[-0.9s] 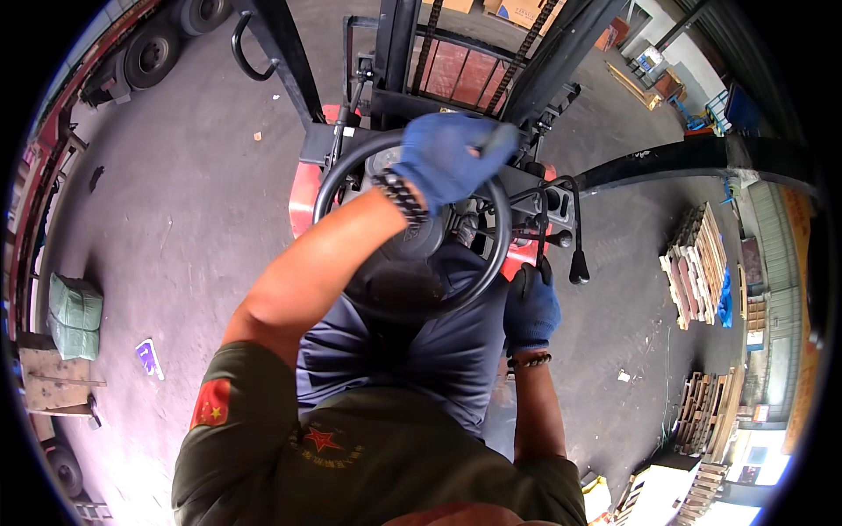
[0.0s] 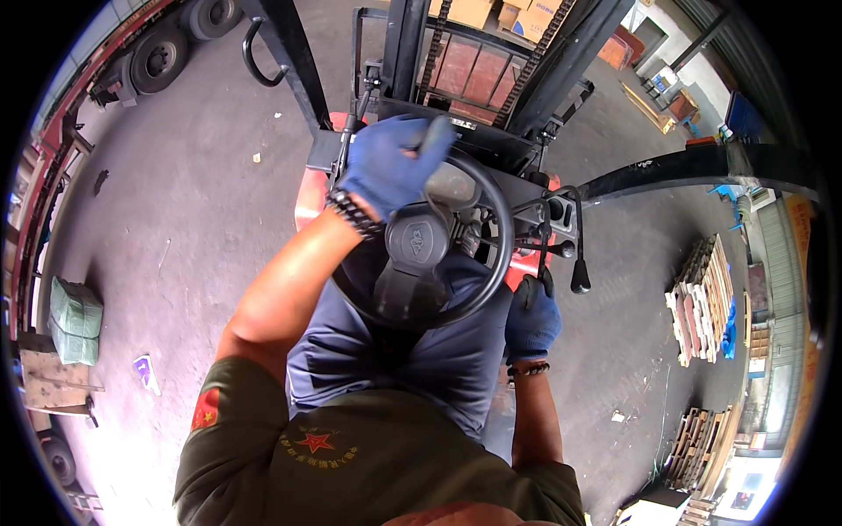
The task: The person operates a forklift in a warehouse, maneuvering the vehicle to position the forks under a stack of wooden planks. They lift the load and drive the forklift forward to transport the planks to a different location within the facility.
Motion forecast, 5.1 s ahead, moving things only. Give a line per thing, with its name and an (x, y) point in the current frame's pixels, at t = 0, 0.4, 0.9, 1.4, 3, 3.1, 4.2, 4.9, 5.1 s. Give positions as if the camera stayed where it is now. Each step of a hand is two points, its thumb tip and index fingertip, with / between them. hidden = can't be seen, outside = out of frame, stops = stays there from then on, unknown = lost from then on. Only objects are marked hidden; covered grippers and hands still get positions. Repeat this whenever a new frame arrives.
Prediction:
black steering wheel: (418, 237) (418, 203) (407, 174) (413, 177) (658, 213) (661, 215) (662, 176) (650, 168) (650, 170)
red and black forklift: (438, 155) (439, 134) (425, 102) (418, 116) (657, 176) (659, 180) (659, 143) (645, 133) (646, 134)
black hydraulic control lever: (543, 255) (539, 218) (534, 175) hidden (673, 219) (673, 221) (677, 176) (669, 163) (669, 163)
left hand: (449, 130)/(432, 149) (393, 148)/(377, 160) (406, 253)/(391, 258) (534, 178)/(512, 186) (684, 244)/(677, 244) (684, 244)/(679, 244) (684, 205)/(680, 204) (673, 200)/(672, 197) (673, 201)/(672, 199)
right hand: (523, 287)/(527, 281) (521, 239)/(527, 237) (521, 192)/(525, 193) (506, 203)/(517, 196) (670, 231)/(671, 225) (671, 229)/(671, 226) (675, 183)/(675, 180) (669, 171)/(668, 169) (669, 171)/(668, 169)

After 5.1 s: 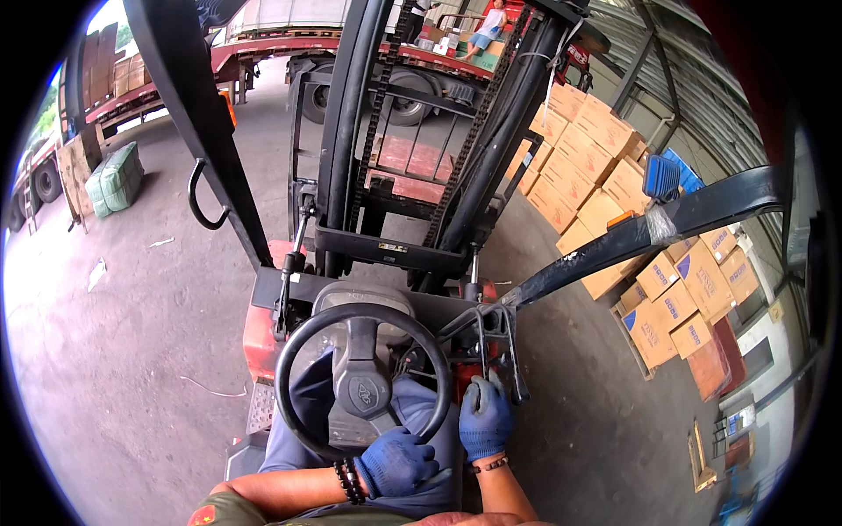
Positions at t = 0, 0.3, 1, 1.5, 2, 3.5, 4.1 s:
red and black forklift: (384, 283) (381, 283) (380, 292) (387, 282) (385, 281) (381, 284) (379, 300)
left hand: (425, 479)/(425, 471) (434, 478)/(433, 472) (437, 491)/(435, 483) (448, 482)/(433, 477) (443, 480)/(432, 474) (480, 333)/(447, 342) (494, 439)/(469, 437)
right hand: (473, 387)/(477, 378) (479, 386)/(481, 377) (481, 393)/(484, 385) (484, 385)/(488, 377) (484, 382)/(487, 375) (470, 396)/(475, 385) (473, 404)/(482, 392)

